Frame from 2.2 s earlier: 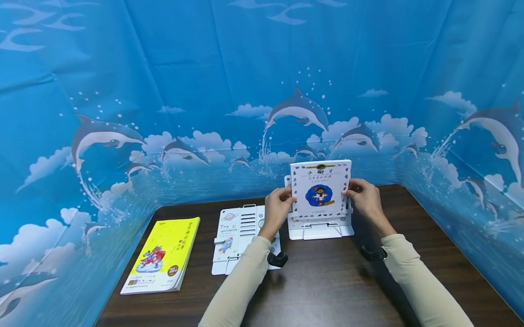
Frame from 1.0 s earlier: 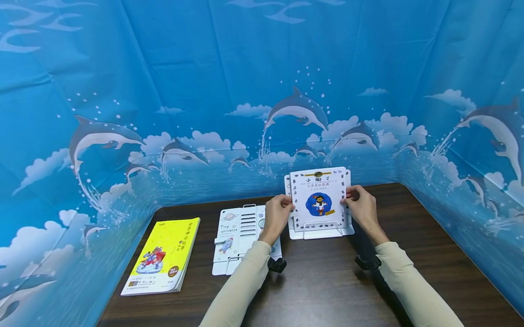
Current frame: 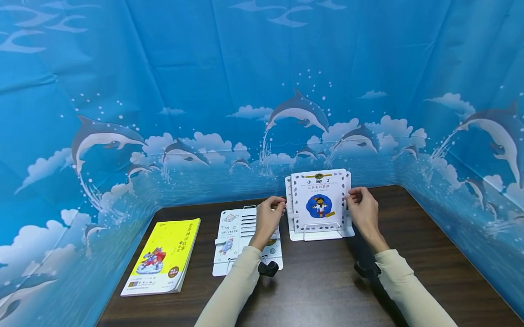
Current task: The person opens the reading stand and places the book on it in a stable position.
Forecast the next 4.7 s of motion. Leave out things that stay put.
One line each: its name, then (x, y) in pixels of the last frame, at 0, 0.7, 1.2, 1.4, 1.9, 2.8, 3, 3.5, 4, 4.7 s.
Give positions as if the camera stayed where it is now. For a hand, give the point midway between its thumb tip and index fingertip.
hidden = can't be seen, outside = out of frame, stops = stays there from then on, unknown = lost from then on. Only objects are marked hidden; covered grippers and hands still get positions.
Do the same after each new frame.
left hand: (278, 202) (254, 217) (235, 231) (228, 239) (219, 260) (221, 272) (222, 271) (222, 271) (216, 251) (210, 235)
right hand: (343, 194) (303, 220) (274, 245) (267, 253) (261, 265) (263, 269) (262, 270) (262, 269) (273, 242) (273, 231)

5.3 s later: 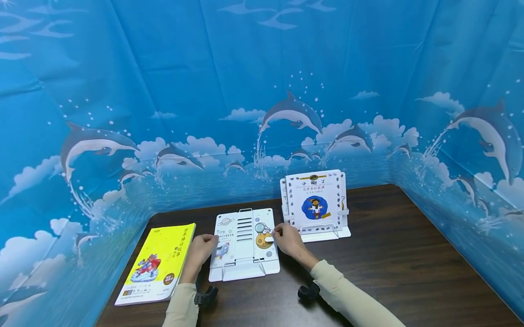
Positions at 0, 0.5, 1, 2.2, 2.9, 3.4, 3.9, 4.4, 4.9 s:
white space-print reading stand: (244, 243) (242, 236) (239, 232) (227, 236) (217, 240) (215, 238) stops
left hand: (207, 238) (204, 232) (202, 227) (194, 215) (201, 204) (208, 198) (199, 207) (199, 231) (205, 238)
right hand: (268, 233) (268, 226) (264, 218) (248, 236) (217, 260) (207, 259) (206, 259) (206, 259) (207, 251)

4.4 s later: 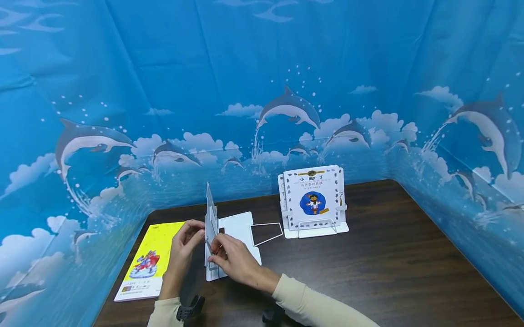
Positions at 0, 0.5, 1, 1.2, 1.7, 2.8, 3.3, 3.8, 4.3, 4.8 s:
white space-print reading stand: (212, 232) (212, 230) (214, 230) (217, 228) (222, 226) (235, 212) (242, 207) stops
left hand: (197, 227) (203, 235) (201, 235) (201, 234) (197, 235) (195, 205) (203, 196) stops
right hand: (204, 255) (205, 248) (224, 195) (225, 183) (226, 181) (250, 181) (257, 183) (258, 183) (244, 222) (244, 281)

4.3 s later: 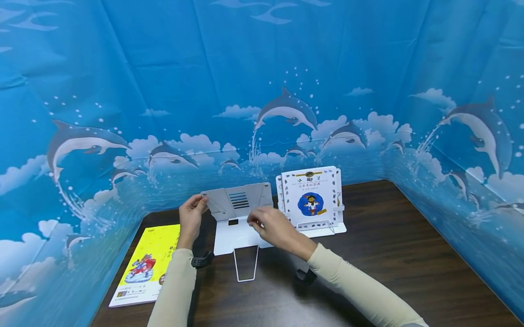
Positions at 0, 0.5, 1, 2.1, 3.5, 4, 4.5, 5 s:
left hand: (201, 197) (201, 197) (201, 198) (201, 198) (200, 207) stops
right hand: (243, 223) (243, 283) (243, 281) (237, 254) (248, 232) (248, 232) (262, 212) (262, 198)

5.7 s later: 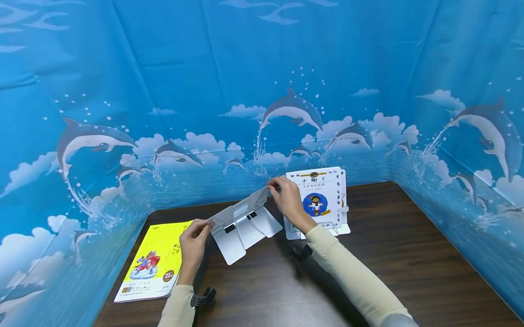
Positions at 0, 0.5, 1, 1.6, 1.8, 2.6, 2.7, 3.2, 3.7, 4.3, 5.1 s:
white space-print reading stand: (242, 216) (239, 221) (241, 222) (243, 222) (243, 223) (242, 228) (242, 228) (242, 227) (242, 227) (241, 227) (241, 217)
left hand: (206, 222) (221, 234) (241, 238) (250, 238) (244, 232) (227, 196) (226, 193) (227, 188) (231, 192) (224, 193) (209, 195)
right hand: (261, 186) (251, 179) (240, 177) (234, 179) (236, 179) (253, 211) (254, 217) (250, 237) (250, 238) (251, 235) (264, 206)

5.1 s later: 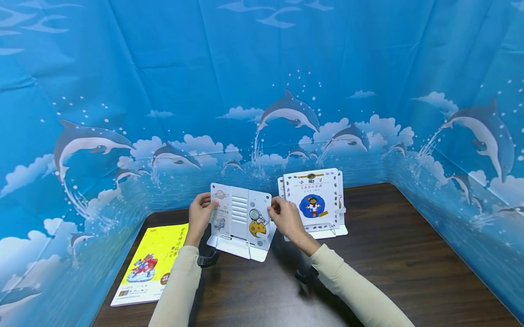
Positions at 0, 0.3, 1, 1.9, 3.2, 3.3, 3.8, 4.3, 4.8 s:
yellow book: (154, 263) (154, 263) (154, 263) (154, 263) (154, 263) (154, 263) (157, 260) (164, 260) (165, 258)
left hand: (207, 197) (206, 198) (204, 200) (203, 201) (148, 236) (144, 240) (135, 259) (142, 260) (140, 255)
right hand: (262, 207) (263, 196) (262, 190) (263, 190) (204, 250) (200, 252) (187, 257) stops

